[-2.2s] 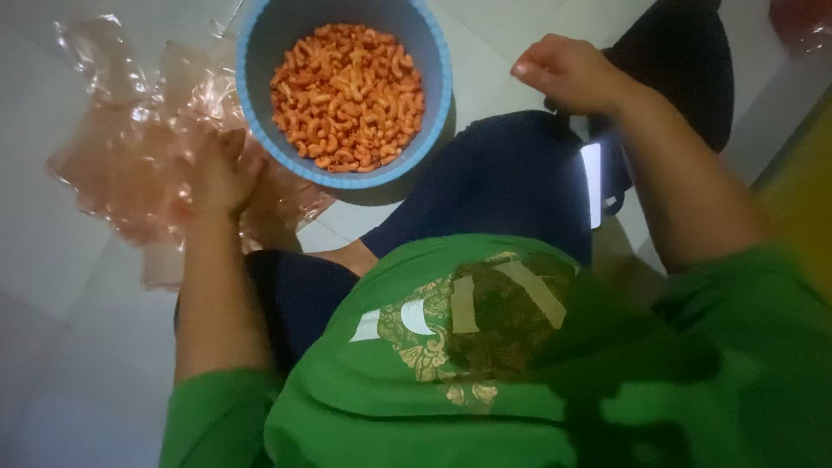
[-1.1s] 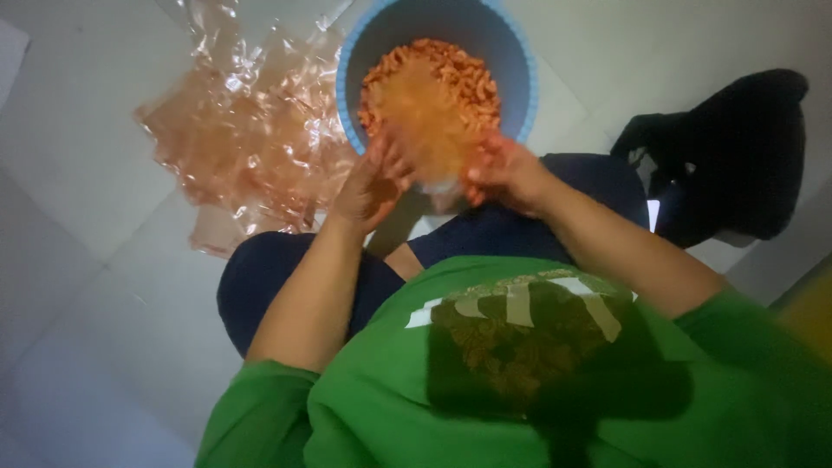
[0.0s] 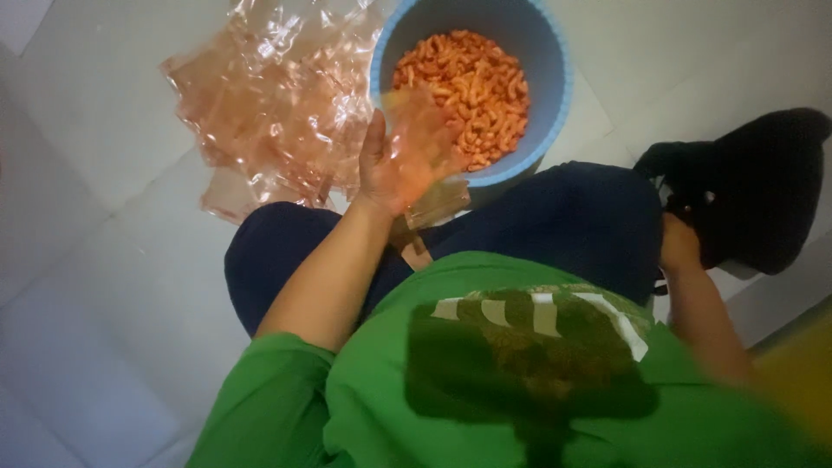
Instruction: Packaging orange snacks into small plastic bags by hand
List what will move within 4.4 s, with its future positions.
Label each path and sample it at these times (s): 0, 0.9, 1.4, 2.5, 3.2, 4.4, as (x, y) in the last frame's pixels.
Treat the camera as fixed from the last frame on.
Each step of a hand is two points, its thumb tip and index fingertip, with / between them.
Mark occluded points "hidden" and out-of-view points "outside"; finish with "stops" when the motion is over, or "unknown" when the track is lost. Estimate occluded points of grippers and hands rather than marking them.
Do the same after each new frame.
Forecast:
small clear plastic bag: (424, 153) (435, 121) (444, 135) (394, 157) (393, 165) (396, 146)
left hand: (376, 117)/(425, 96) (437, 117)/(405, 70) (371, 103)/(464, 103) (385, 113)/(411, 109) (347, 125)/(395, 99) (363, 94)/(408, 98)
right hand: (651, 225)/(650, 227) (541, 147)/(506, 150) (482, 113)/(486, 65) (471, 279)/(464, 271) (422, 210)/(437, 210) (457, 105)/(456, 78)

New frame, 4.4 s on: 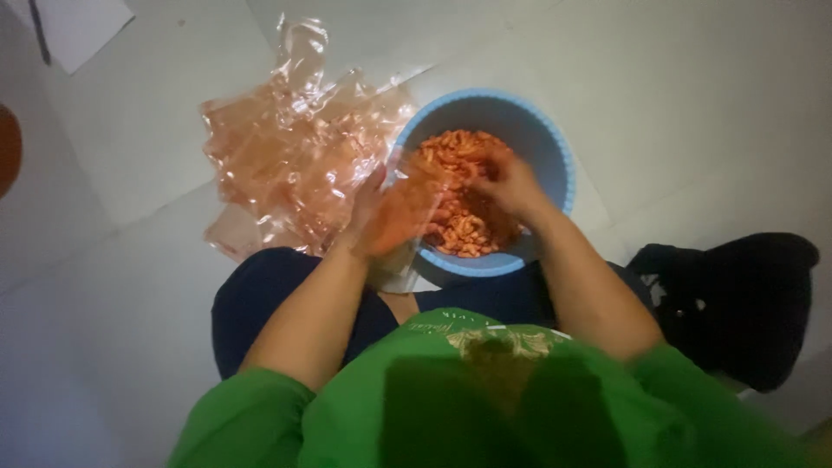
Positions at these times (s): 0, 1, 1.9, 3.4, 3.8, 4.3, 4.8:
small clear plastic bag: (406, 214) (414, 220) (438, 152) (450, 171) (450, 145) (438, 166) (438, 173)
left hand: (382, 164)/(423, 174) (400, 178)/(446, 192) (436, 221)/(435, 228) (436, 208)/(441, 131) (429, 178)/(351, 82) (405, 194)/(399, 177) (401, 182)/(399, 178)
right hand: (467, 184)/(470, 160) (456, 183)/(460, 158) (467, 187)/(470, 174) (463, 171)/(467, 171) (466, 172)/(476, 167) (454, 197)/(460, 175) (442, 193)/(442, 187)

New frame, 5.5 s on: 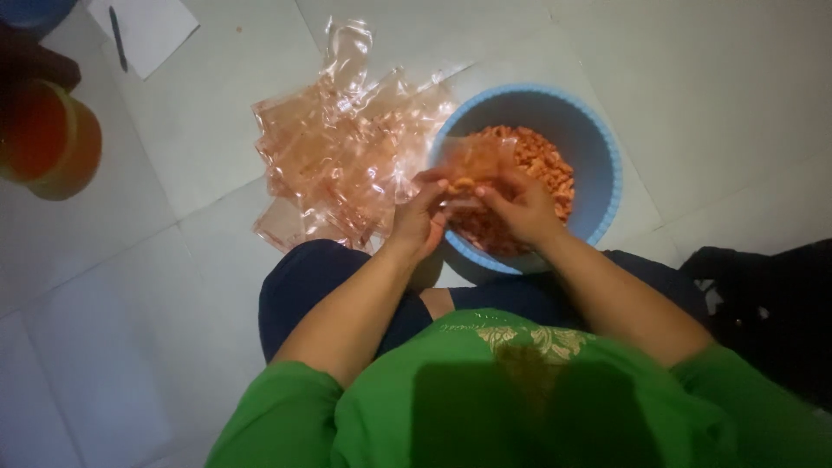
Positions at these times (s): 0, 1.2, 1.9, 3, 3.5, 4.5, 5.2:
small clear plastic bag: (474, 169) (469, 171) (459, 167) (459, 157) (463, 161) stops
left hand: (447, 183)/(437, 175) (461, 185)/(446, 179) (442, 169)/(434, 164) (416, 161)/(423, 146) stops
right hand: (475, 188)/(479, 181) (466, 200)/(469, 180) (542, 152)/(544, 146) (510, 169)/(523, 147) (512, 169)/(518, 153) (508, 171)/(523, 148) (500, 183)/(513, 152)

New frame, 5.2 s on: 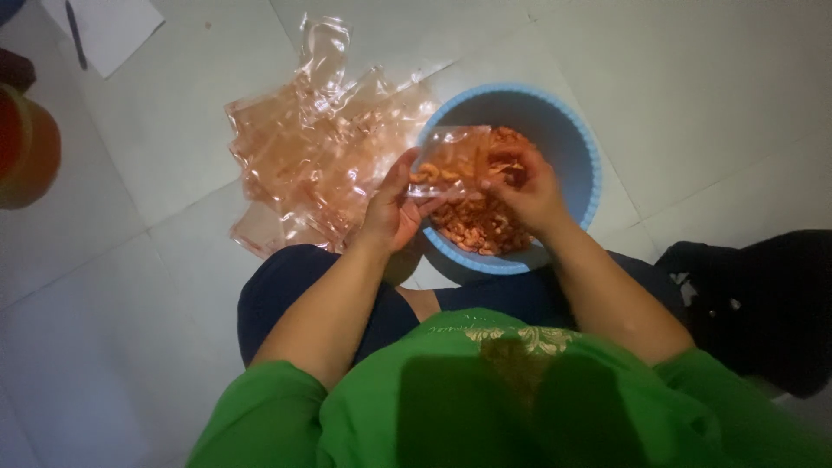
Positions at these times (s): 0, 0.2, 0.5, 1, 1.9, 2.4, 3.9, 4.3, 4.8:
left hand: (401, 166)/(411, 149) (409, 169)/(419, 152) (409, 168)/(419, 154) (415, 166)/(423, 159) (419, 171)/(418, 173) (414, 170)/(416, 170) (426, 177)/(426, 174) (418, 170)/(419, 169) (423, 176)/(426, 174)
right hand: (482, 186)/(495, 155) (479, 188)/(494, 155) (479, 193)/(485, 171) (468, 201)/(471, 176) (488, 225)/(487, 191) (504, 169)/(510, 146) (487, 168)/(497, 162) (512, 156)/(512, 137) (502, 163)/(516, 153)

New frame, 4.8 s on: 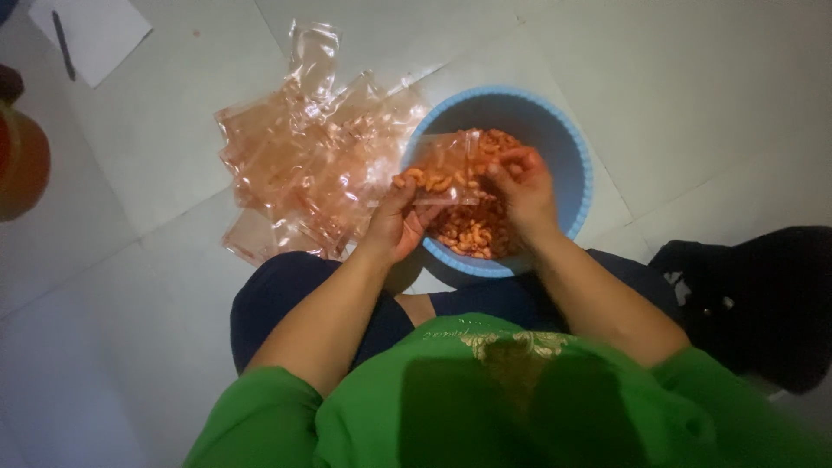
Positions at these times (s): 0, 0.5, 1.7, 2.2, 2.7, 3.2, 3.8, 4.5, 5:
small clear plastic bag: (437, 169) (444, 173) (452, 178) (453, 172) (453, 178) (453, 172) (443, 157) stops
left hand: (413, 180)/(416, 178) (416, 182)/(416, 179) (429, 197)/(423, 185) (431, 190)/(425, 178) (438, 187)/(434, 174) (437, 188)/(427, 176) (412, 172)/(404, 169) stops
right hand: (491, 165)/(505, 155) (471, 183)/(475, 171) (474, 202)/(471, 196) (483, 188)/(486, 184) (467, 197)/(472, 192) (471, 189)/(478, 171) (518, 159)/(516, 149) (462, 222)/(459, 203) (503, 156)/(506, 146)

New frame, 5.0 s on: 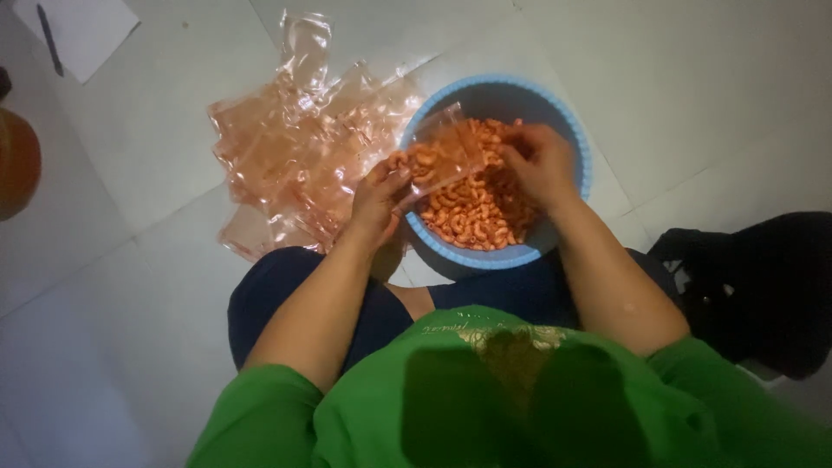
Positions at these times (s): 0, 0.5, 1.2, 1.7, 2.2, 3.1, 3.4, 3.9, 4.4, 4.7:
small clear plastic bag: (439, 152) (448, 158) (447, 158) (452, 165) (454, 166) (452, 165) (451, 167) (446, 165) (441, 162) (428, 152)
left hand: (408, 166)/(399, 162) (416, 173)/(408, 163) (416, 172)/(409, 166) (419, 180)/(413, 171) (421, 178)/(414, 168) (419, 177)/(411, 167) (420, 177)/(414, 165) (422, 179)/(411, 166) (417, 177)/(402, 172) (400, 165)/(392, 164)
right hand: (501, 146)/(504, 136) (500, 154)/(503, 142) (524, 135)/(528, 122) (514, 144)/(510, 131) (506, 145)/(516, 127) (492, 153)/(509, 131) (481, 168)/(481, 164) (472, 181)/(473, 165) (491, 150)/(489, 137) (495, 160)/(503, 153)

